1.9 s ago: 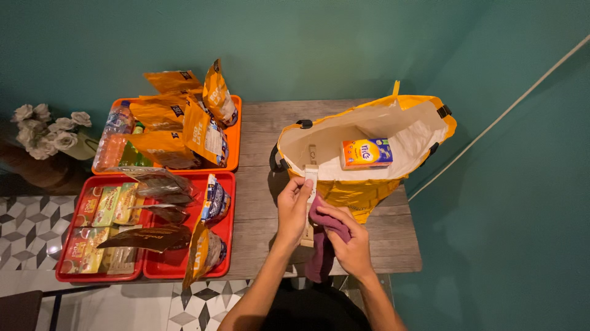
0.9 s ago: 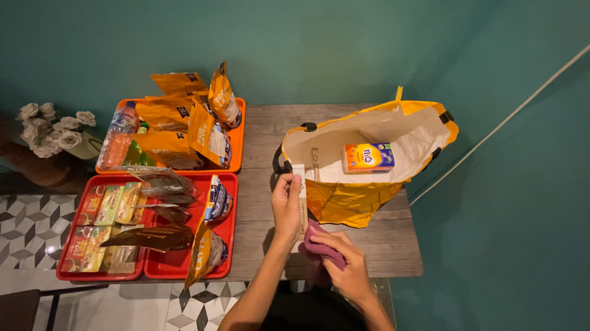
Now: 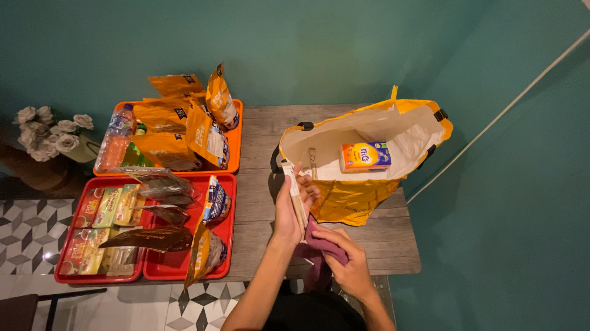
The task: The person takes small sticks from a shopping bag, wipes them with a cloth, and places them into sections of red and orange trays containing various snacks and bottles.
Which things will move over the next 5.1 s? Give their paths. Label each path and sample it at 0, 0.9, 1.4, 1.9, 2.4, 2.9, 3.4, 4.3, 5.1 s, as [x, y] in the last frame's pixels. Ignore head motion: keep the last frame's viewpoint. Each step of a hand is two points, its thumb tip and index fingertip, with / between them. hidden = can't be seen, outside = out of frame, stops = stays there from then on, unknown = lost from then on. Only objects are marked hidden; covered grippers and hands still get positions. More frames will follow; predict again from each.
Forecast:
beige and white stick packet: [298, 204] [298, 203] [301, 202] [302, 204] [302, 206] [302, 208] [309, 212] [313, 210] [319, 210]
purple cloth: [322, 246] [320, 245] [322, 243] [320, 245] [320, 245] [321, 247] [325, 245] [344, 233] [337, 229]
left hand: [286, 178]/[301, 164] [286, 175]/[302, 158] [289, 175]/[304, 158] [286, 177]/[306, 157] [288, 177]/[306, 158] [288, 180]/[307, 162] [296, 184]/[314, 165] [299, 185]/[317, 167] [307, 186]/[321, 166]
right hand: [328, 257]/[315, 234] [323, 250]/[315, 230] [323, 247]/[316, 228] [323, 252]/[313, 228] [322, 249]/[313, 229] [326, 253]/[314, 233] [327, 243]/[317, 224] [339, 227]/[344, 209] [329, 223]/[330, 207]

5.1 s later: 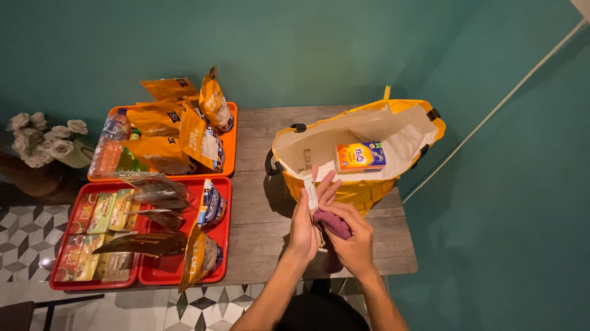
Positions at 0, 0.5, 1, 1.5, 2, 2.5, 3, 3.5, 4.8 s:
beige and white stick packet: [314, 211] [312, 210] [312, 209] [323, 219] [321, 222] [321, 223] [322, 229] [324, 229] [313, 215]
purple cloth: [332, 230] [329, 236] [328, 236] [337, 223] [334, 223] [332, 220] [336, 212] [339, 210] [327, 213]
left hand: [301, 187]/[316, 167] [296, 188]/[309, 165] [295, 184]/[311, 163] [310, 191]/[327, 172] [310, 194]/[317, 171] [307, 195]/[321, 174] [314, 200]/[331, 184] [318, 199]/[334, 186] [304, 185]/[316, 166]
right hand: [324, 224]/[325, 207] [317, 233]/[318, 215] [318, 234]/[319, 217] [327, 217]/[330, 199] [324, 217]/[326, 201] [323, 215]/[326, 196] [328, 207]/[330, 189] [329, 202]/[333, 185] [319, 211]/[320, 194]

